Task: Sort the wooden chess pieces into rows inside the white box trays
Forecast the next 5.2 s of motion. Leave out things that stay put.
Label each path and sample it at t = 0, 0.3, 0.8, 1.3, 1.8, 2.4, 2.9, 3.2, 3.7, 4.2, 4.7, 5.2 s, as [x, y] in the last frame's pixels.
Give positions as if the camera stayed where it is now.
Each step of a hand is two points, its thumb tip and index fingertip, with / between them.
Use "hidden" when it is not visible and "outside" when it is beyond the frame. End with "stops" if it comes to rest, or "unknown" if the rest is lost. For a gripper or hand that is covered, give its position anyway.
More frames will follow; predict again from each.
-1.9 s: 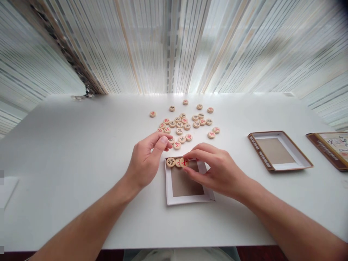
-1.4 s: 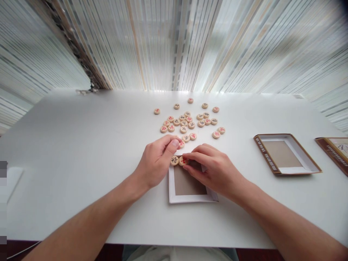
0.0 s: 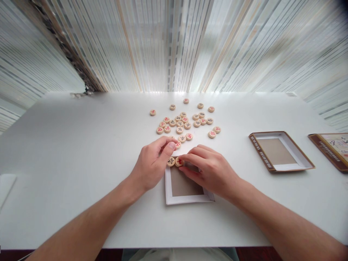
wooden chess piece with black character: [178, 118] [178, 118] [178, 118] [178, 118] [178, 118] [178, 118] [178, 118] [178, 118] [177, 120] [187, 131] [191, 156] [189, 158]
left hand: [175, 141]/[179, 147] [172, 140]/[178, 144] [162, 133]/[165, 135] [161, 136]/[162, 134] [160, 136]/[161, 136] [164, 138]/[165, 139] [165, 139]/[168, 140] [164, 139]/[168, 140] [164, 140]/[168, 141] [169, 141]/[172, 142] [188, 159]/[190, 155] [190, 159]/[196, 160]
right hand: [184, 163]/[181, 164] [188, 160]/[186, 156] [207, 134]/[205, 138] [205, 135]/[202, 140] [201, 138]/[198, 143] [200, 141]/[199, 146] [190, 133]/[187, 137] [180, 120]/[179, 119] [177, 122]/[179, 123] [183, 136]/[187, 134] [191, 159]/[182, 152] [189, 162]/[186, 158]

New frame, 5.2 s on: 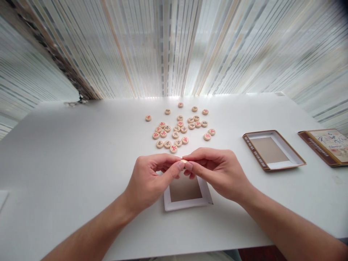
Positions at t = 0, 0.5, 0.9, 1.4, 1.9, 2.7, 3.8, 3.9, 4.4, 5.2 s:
wooden chess piece with black character: [184, 164] [185, 165] [186, 167] [186, 165] [186, 163] [189, 163] [193, 169] stops
left hand: [186, 164]/[192, 164] [186, 166]/[194, 166] [188, 169]/[192, 169] [187, 165]/[187, 164] [185, 164]/[186, 156] [190, 173]/[189, 159] [190, 178]/[194, 169] stops
right hand: [184, 168]/[181, 164] [185, 168]/[184, 165] [185, 175]/[188, 166] [187, 163]/[181, 155] [188, 161]/[184, 155] [186, 176]/[186, 158] [187, 179]/[194, 169] [187, 175]/[194, 169] [188, 181]/[195, 169] [189, 185]/[194, 168]

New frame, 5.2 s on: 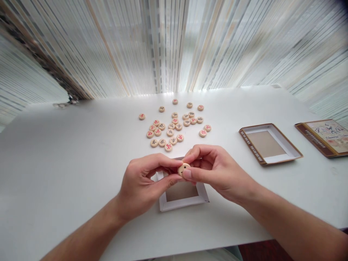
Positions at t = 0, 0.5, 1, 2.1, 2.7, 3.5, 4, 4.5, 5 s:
wooden chess piece with black character: [184, 170] [183, 170] [185, 168] [184, 168] [184, 168] [184, 167] [182, 164] [180, 162] [180, 160]
left hand: [182, 178]/[186, 166] [183, 178]/[188, 166] [180, 176]/[187, 163] [183, 177]/[187, 163] [185, 177]/[187, 163] [182, 177]/[186, 162] [181, 174]/[182, 159] [180, 171]/[179, 157] [178, 168]/[178, 154]
right hand: [181, 186]/[187, 167] [183, 175]/[186, 167] [181, 190]/[188, 165] [181, 179]/[186, 165] [182, 171]/[186, 165] [181, 181]/[187, 165] [181, 185]/[184, 159] [180, 174]/[182, 159] [179, 175]/[179, 157]

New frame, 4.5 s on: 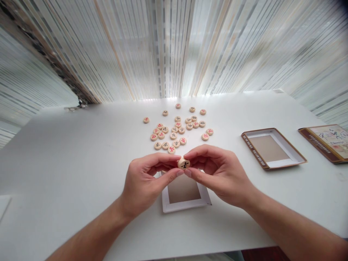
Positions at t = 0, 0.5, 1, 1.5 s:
right hand: [183, 176]/[185, 161] [182, 176]/[182, 160] [184, 173]/[180, 155] [183, 173]/[181, 160]

